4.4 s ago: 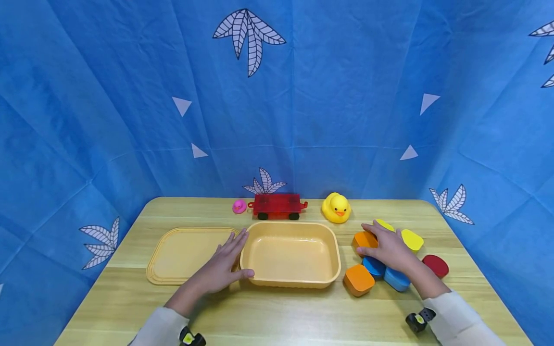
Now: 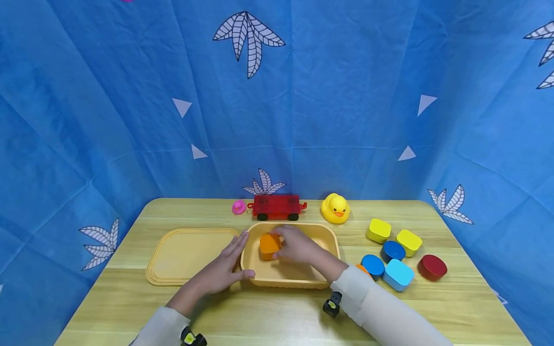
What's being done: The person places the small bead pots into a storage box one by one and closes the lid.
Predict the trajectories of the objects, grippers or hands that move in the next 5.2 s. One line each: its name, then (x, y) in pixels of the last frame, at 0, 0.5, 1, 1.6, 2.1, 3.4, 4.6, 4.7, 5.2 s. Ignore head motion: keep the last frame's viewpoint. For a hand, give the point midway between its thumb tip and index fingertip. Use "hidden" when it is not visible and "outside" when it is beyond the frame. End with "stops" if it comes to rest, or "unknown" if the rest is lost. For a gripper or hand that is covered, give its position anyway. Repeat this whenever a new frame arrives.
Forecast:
yellow square bead pot: (378, 230) (378, 230) (378, 230) (378, 230) (378, 230) (379, 230) (379, 228) (378, 226) (365, 223)
right hand: (273, 243) (270, 242) (267, 241) (278, 235) (302, 230) (370, 222) (374, 224) (372, 223) (360, 220)

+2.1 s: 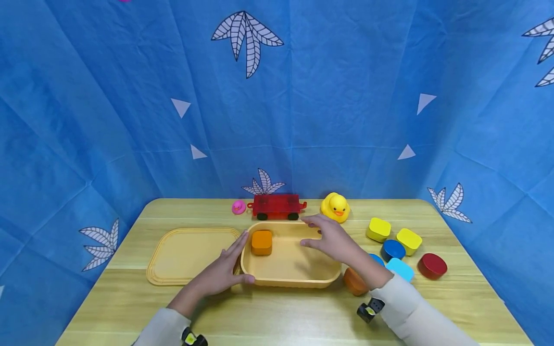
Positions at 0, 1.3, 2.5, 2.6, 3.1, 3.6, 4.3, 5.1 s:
yellow square bead pot: (378, 229) (379, 229) (379, 226) (377, 224) (364, 222) (346, 220) (315, 232) (290, 241)
right hand: (302, 230) (370, 221) (373, 223) (372, 222) (360, 219) (342, 218) (310, 230) (288, 239)

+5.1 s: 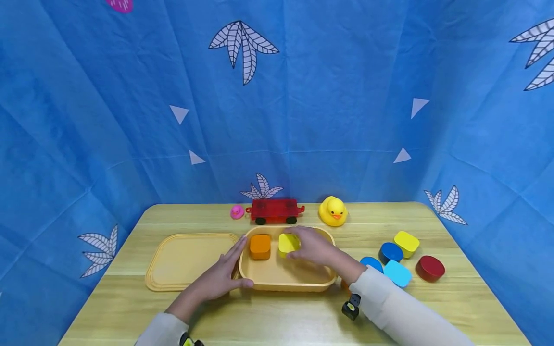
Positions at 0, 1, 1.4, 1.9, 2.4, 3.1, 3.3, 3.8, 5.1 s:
orange square bead pot: (345, 285) (345, 285) (345, 285) (345, 285) (345, 285) (345, 285) (354, 277) (355, 277) (340, 247)
right hand: (286, 242) (277, 244) (283, 242) (308, 237) (340, 250) (348, 276) (351, 277) (352, 279) (335, 246)

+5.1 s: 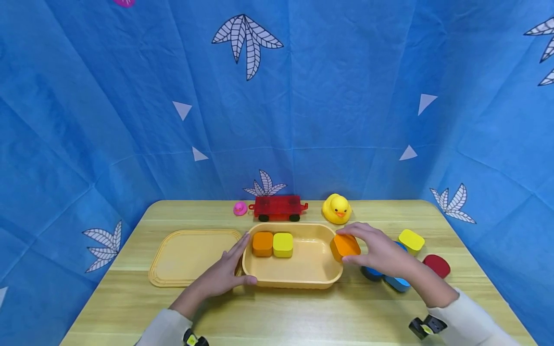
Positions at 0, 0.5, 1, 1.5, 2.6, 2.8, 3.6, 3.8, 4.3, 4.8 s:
orange square bead pot: (345, 248) (323, 241) (309, 244) (302, 245) stops
right hand: (339, 245) (317, 239) (305, 241) (299, 242) (301, 242) (300, 241) (312, 237) (320, 235) (353, 245) (370, 258)

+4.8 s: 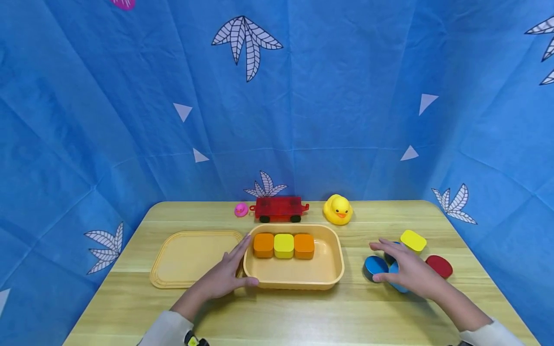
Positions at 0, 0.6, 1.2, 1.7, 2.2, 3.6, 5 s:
blue round bead pot: (376, 267) (374, 268) (355, 243) (336, 237) (327, 242) (323, 248) (323, 248)
right hand: (371, 259) (370, 264) (353, 239) (334, 235) (324, 238) (335, 237) (403, 237)

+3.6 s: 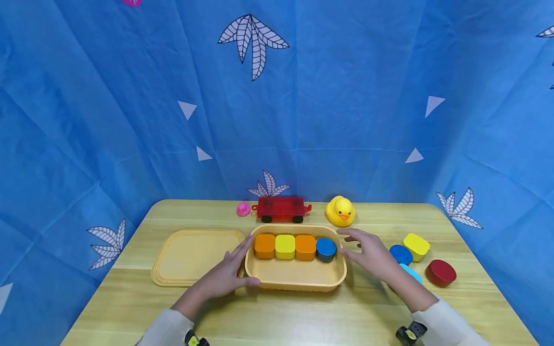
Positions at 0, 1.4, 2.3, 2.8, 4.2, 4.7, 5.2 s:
yellow square bead pot: (416, 247) (416, 246) (411, 236) (380, 235) (281, 259) (266, 263) (261, 266)
right hand: (338, 239) (407, 240) (406, 232) (376, 230) (280, 257) (266, 263) (262, 266)

